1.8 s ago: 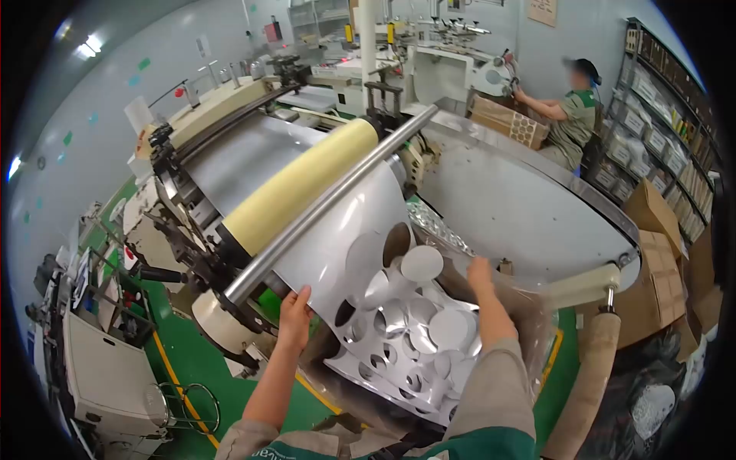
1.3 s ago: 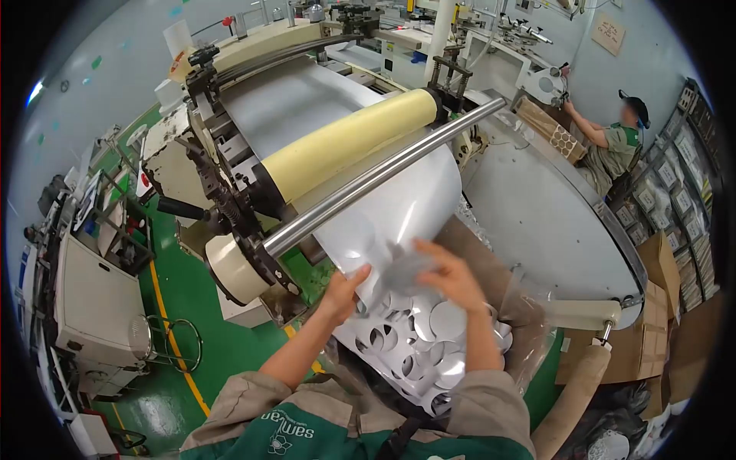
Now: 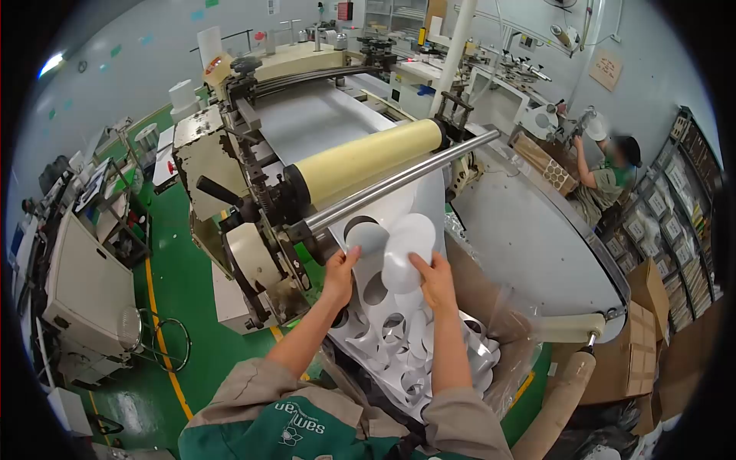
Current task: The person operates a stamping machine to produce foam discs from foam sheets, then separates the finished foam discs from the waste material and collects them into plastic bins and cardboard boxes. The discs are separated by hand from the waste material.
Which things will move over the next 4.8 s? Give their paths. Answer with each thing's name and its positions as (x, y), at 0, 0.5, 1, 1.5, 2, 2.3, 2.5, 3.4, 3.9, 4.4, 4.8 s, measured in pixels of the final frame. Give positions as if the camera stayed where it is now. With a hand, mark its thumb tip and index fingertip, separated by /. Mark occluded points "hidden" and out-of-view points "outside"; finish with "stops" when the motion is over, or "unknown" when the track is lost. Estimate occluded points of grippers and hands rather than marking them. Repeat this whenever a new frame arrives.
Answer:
stack of white foam discs: (408, 248) (443, 299) (413, 261) (433, 269) (401, 267) (439, 283) (467, 269) (385, 240) (444, 265) (442, 268) (377, 239)
long white die-cut foam sheet: (389, 214) (387, 221) (390, 225) (390, 216) (394, 220) (388, 215) (389, 215) (405, 203) (401, 223) (399, 218) (404, 210)
left hand: (357, 247)/(362, 248) (368, 261)/(373, 260) (356, 254)/(358, 253) (350, 236)/(355, 236) (368, 273)/(369, 276) (356, 242)/(359, 239) (354, 240)/(358, 239) (355, 242)/(361, 243) (355, 236)/(358, 234) (343, 230)/(351, 228) (351, 246)/(360, 246)
right hand: (415, 258)/(413, 252) (442, 305)/(444, 294) (412, 267)/(414, 258) (442, 272)/(440, 264) (418, 275)/(418, 270) (445, 283)/(445, 276) (470, 275)/(468, 269) (395, 248)/(396, 239) (445, 267)/(442, 257) (441, 267)/(438, 258) (384, 242)/(386, 237)

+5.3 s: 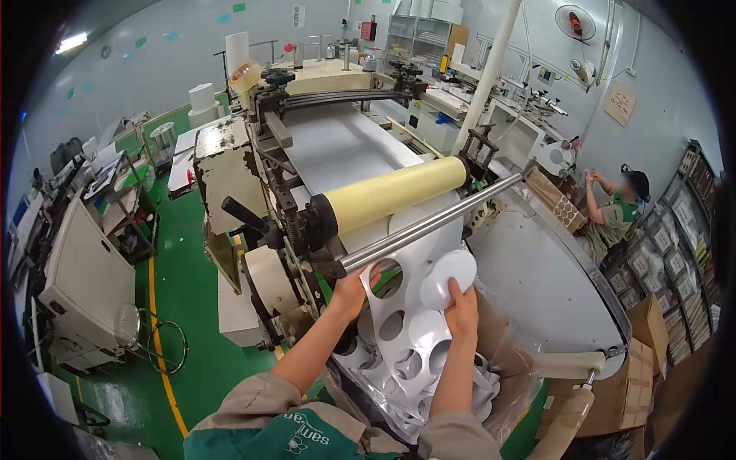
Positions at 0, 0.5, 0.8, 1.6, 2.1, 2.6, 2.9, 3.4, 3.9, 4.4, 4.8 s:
stack of white foam discs: (449, 277) (412, 278) (461, 304) (460, 301) (403, 278) (453, 281) (402, 276) (473, 294) (399, 277) (412, 311) (410, 273)
left hand: (364, 261)/(371, 255) (373, 277)/(383, 276) (364, 266)/(373, 264) (362, 264)/(372, 261) (377, 287)/(384, 286) (359, 259)/(366, 255) (371, 276)/(380, 275) (359, 262)/(368, 258) (370, 275)/(383, 274) (383, 300)/(399, 300) (369, 278)/(378, 277)
right hand: (454, 283)/(456, 268) (423, 280)/(419, 270) (468, 305)/(466, 296) (465, 304)/(461, 295) (405, 283)/(407, 272) (454, 287)/(455, 276) (404, 278)/(405, 266) (478, 295)/(471, 286) (410, 276)/(409, 267) (422, 312)/(436, 300) (413, 277)/(421, 263)

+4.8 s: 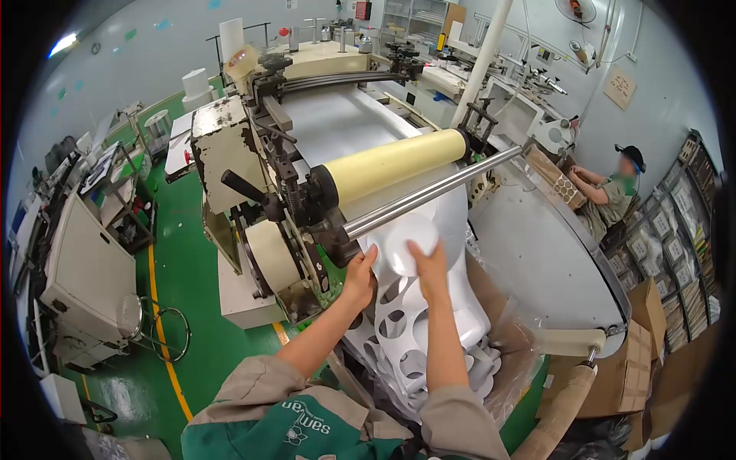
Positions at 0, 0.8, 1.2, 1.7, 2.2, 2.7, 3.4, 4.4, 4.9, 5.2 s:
stack of white foam discs: (412, 243) (398, 250) (439, 263) (400, 249) (466, 260) (405, 253) (405, 246) (448, 255) (411, 235) (413, 255)
left hand: (371, 248)/(380, 248) (369, 252)/(380, 253) (381, 255)/(387, 252) (373, 244)/(385, 245) (398, 281)/(408, 279) (373, 249)/(388, 249) (375, 247)/(384, 248) (369, 240)/(379, 238) (362, 236)/(371, 230) (371, 249)/(385, 249)
right hand: (415, 246)/(422, 233) (405, 253)/(406, 244) (449, 266)/(446, 254) (404, 251)/(404, 244) (469, 264)/(468, 253) (416, 248)/(413, 240) (410, 248)/(410, 239) (454, 258)/(447, 248) (414, 240)/(414, 232) (421, 257)/(418, 246)

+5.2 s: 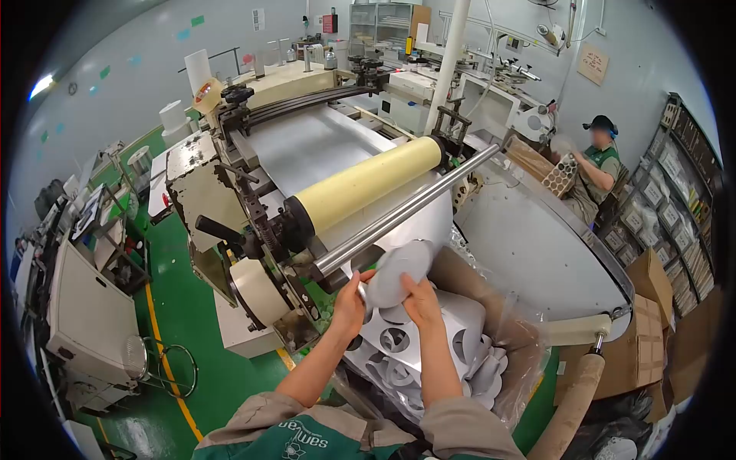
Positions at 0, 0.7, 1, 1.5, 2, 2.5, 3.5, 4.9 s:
stack of white foam discs: (399, 274) (422, 265) (397, 265) (392, 264) (438, 256) (389, 270) (431, 261) (384, 264)
long white die-cut foam sheet: (408, 228) (397, 238) (412, 230) (408, 233) (401, 240) (407, 231) (398, 235) (402, 227)
left hand: (354, 274)/(369, 271) (353, 271)/(362, 266) (357, 272)/(365, 271) (356, 266)/(365, 262) (342, 256)/(349, 247) (365, 275)/(377, 273) (353, 268)/(363, 265) (357, 272)/(364, 267)
right hand: (407, 275)/(403, 263) (415, 274)/(421, 260) (410, 269)/(405, 259) (397, 266)/(397, 254) (442, 263)/(442, 249) (399, 271)/(395, 262) (434, 264)/(429, 253) (394, 261)/(393, 254)

